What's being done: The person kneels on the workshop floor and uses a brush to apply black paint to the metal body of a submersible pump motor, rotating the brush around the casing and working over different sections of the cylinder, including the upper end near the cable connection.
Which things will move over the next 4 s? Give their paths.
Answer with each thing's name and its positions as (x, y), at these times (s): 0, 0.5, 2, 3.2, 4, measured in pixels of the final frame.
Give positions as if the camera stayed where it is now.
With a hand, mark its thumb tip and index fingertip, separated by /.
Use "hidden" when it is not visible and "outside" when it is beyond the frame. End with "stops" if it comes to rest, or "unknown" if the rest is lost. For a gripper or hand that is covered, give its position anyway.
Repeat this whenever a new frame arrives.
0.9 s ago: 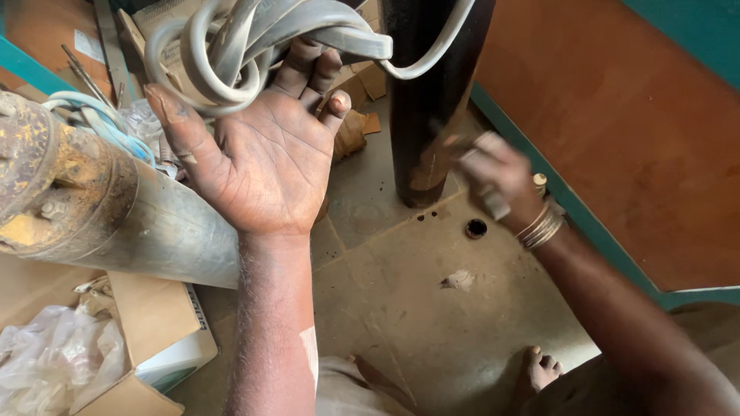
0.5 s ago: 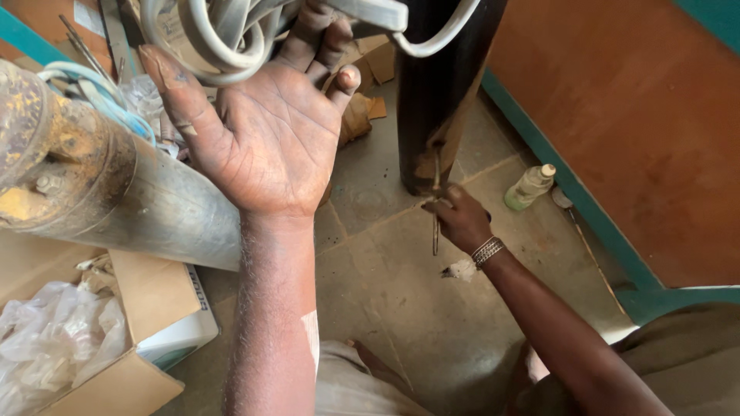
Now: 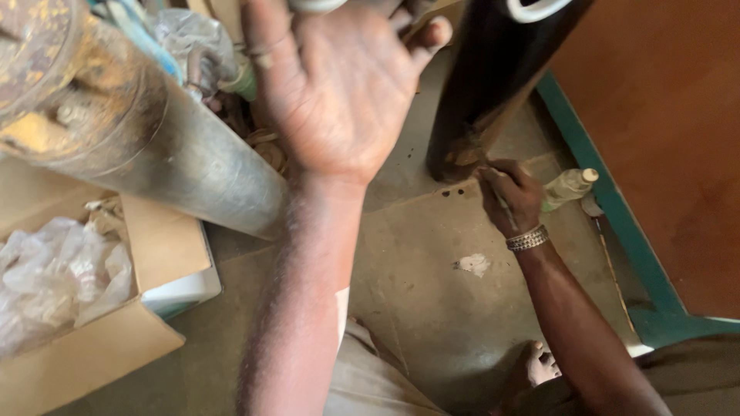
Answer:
thin paintbrush: (494, 188) (536, 187) (536, 216) (475, 198) (464, 193)
left hand: outside outside (271, 11)/(342, 9) (317, 12)/outside (334, 18)/(397, 15)
right hand: (482, 175)/(485, 172) (525, 180)/(528, 186) (532, 217)/(534, 214) (471, 190)/(470, 180) (463, 193)/(462, 182)

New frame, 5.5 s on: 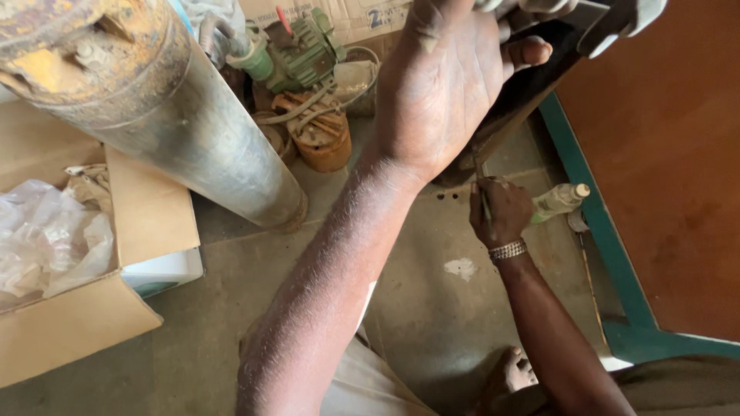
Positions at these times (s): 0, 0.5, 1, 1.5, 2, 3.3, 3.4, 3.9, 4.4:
thin paintbrush: (482, 191) (505, 190) (506, 187) (511, 186) (499, 182) (507, 191) (491, 216) (541, 220) (525, 229)
coiled grey cable bundle: (549, 9) (536, 2) (545, 1) (541, 3) outside (530, 1) (533, 1) (515, 35) (514, 40)
left hand: outside/(501, 1) outside/(492, 2) outside outside outside (410, 2)/outside outside (407, 19)/(470, 7) (412, 30)/(468, 15)
right hand: (467, 190)/(471, 187) (492, 185)/(496, 183) (496, 177)/(502, 175) (501, 185)/(507, 184) (496, 187)/(502, 183) (496, 193)/(499, 190) (481, 201)/(485, 199) (538, 208)/(539, 217) (519, 222)/(524, 227)

